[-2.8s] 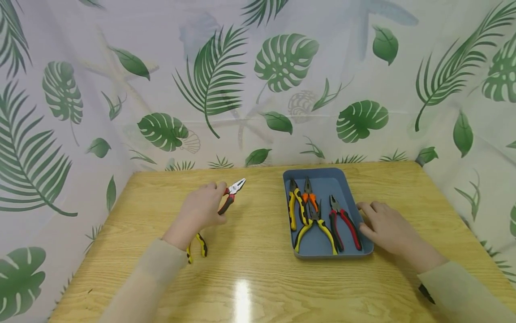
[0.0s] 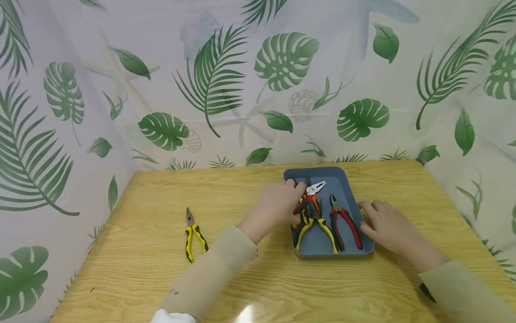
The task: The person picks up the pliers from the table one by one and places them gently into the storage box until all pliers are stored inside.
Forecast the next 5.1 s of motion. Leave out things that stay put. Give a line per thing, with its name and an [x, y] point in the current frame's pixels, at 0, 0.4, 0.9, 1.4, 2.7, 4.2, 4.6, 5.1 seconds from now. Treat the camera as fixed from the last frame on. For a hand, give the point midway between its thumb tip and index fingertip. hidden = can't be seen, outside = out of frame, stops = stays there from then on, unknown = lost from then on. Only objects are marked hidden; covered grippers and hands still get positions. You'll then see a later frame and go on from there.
red and black combination pliers: [309, 195] [318, 199] [328, 205] [330, 210] [329, 219] stops
left hand: [305, 202] [316, 206] [322, 215] [330, 221] [328, 230] [306, 220] [297, 216] [286, 212]

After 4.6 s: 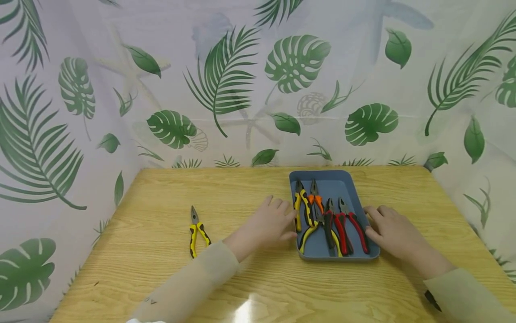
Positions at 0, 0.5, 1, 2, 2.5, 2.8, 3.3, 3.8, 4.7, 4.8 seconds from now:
left hand: [302, 218] [291, 213] [279, 210] [246, 210] [227, 207] [218, 207] [212, 211] [209, 223] [215, 224] [216, 224]

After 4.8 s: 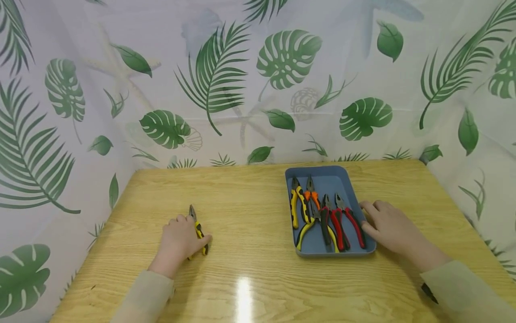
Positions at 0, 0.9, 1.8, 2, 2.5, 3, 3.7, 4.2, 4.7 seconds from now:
yellow and black needle-nose pliers: [196, 227] [195, 227] [197, 226] [198, 225] [203, 214] [210, 204] [232, 195] [245, 191] [259, 190]
left hand: [212, 223] [210, 224] [210, 229] [210, 228] [215, 215] [222, 206] [241, 198] [253, 191] [266, 190]

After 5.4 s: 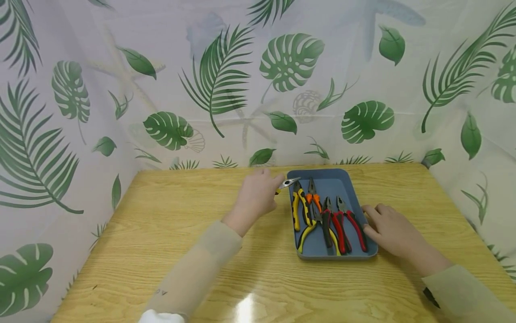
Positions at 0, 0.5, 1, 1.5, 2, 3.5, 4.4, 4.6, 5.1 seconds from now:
yellow and black needle-nose pliers: [277, 189] [289, 187] [304, 185] [318, 188] [319, 194] [319, 207] [317, 204] [318, 200] [318, 199]
left hand: [283, 187] [294, 186] [308, 187] [319, 191] [320, 196] [317, 214] [321, 209] [319, 206] [318, 205]

